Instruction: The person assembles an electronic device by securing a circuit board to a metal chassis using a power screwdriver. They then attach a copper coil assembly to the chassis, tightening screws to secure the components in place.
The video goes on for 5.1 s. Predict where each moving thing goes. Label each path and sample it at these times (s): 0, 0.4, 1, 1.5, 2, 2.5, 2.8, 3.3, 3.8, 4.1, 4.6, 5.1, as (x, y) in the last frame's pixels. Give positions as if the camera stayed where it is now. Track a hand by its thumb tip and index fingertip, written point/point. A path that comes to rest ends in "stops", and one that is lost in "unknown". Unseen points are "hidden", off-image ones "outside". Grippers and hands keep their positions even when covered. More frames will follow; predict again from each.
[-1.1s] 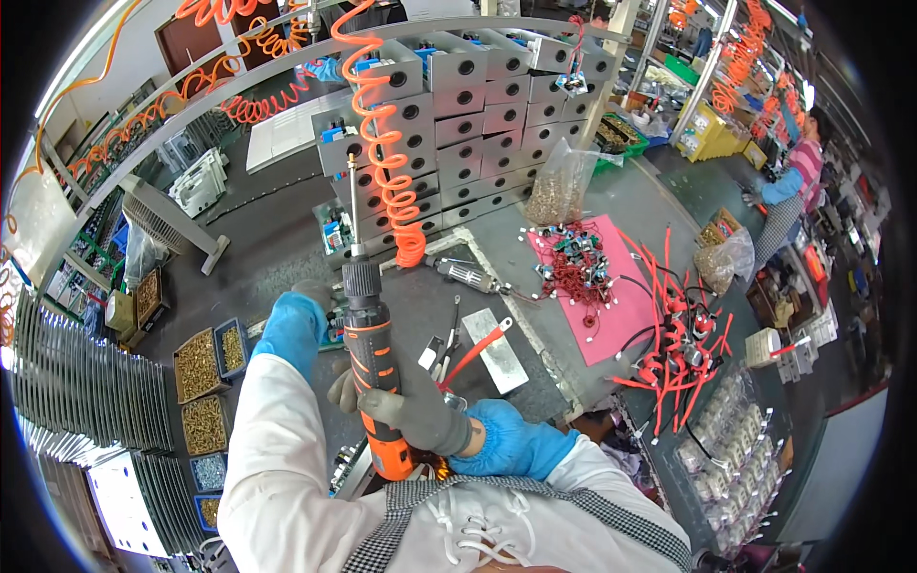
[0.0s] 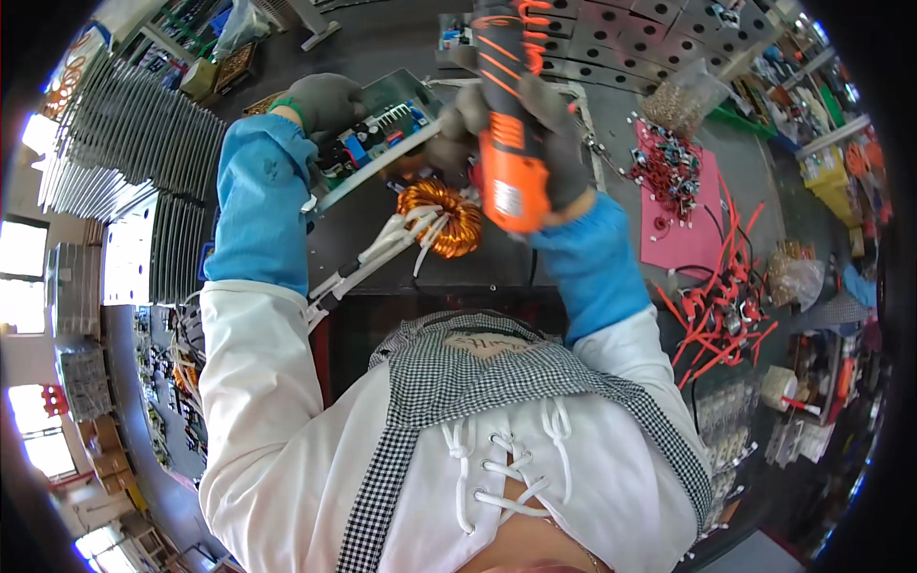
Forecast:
orange and black power screwdriver: (507, 103) (539, 272) (516, 264) (519, 263) (524, 249) (527, 251) (534, 274) (497, 223) (489, 228) (491, 237) (497, 286) (436, 331)
metal chassis with circuit board and copper coil: (381, 169) (390, 168) (396, 178) (397, 179) (396, 170) (398, 167) (396, 165) (396, 165) (396, 165) (396, 165) (366, 177) (367, 176)
left hand: (364, 111)/(359, 104) (342, 116)/(343, 109) (346, 113)/(351, 105) (342, 120)/(349, 111) (338, 127)/(337, 119) (345, 125)/(342, 118) (334, 78)/(338, 72) (351, 60)/(370, 54) (370, 57)/(390, 74) (385, 74)/(391, 98) (339, 93)/(352, 98) (340, 105)/(350, 124)
right hand: (538, 78)/(461, 65) (550, 299)/(524, 273) (515, 277)/(500, 270) (525, 262)/(506, 268) (531, 235)/(513, 264) (538, 246)/(518, 267) (542, 266)/(521, 284) (490, 220)/(468, 233) (483, 223)/(465, 234) (496, 232)/(476, 255) (527, 323)/(471, 291) (450, 364)/(424, 339)

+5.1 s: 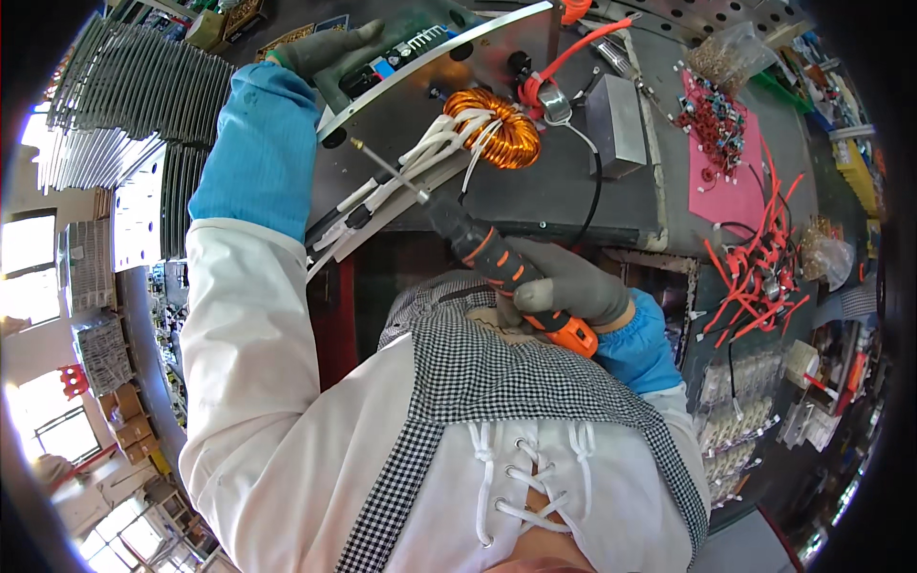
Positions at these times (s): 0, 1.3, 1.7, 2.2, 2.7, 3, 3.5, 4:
orange and black power screwdriver: (502, 265) (462, 280) (462, 275) (482, 265) (473, 265) (562, 283) (657, 192) (662, 213)
metal chassis with circuit board and copper coil: (413, 95) (410, 104) (421, 91) (441, 84) (426, 89) (435, 92) (456, 180) (517, 241)
left hand: (374, 26)/(384, 48) (379, 25)/(385, 41) (372, 25)/(386, 43) (376, 43)/(392, 48) (371, 45)/(388, 48) (382, 56)/(381, 58) (436, 113)/(451, 79) (496, 277)/(488, 203)
right hand: (524, 302)/(484, 276) (461, 296)/(457, 295) (463, 295)/(458, 301) (480, 312)/(477, 286) (474, 318)/(489, 298) (579, 317)/(544, 262) (658, 185)/(667, 174) (630, 162)/(628, 176)

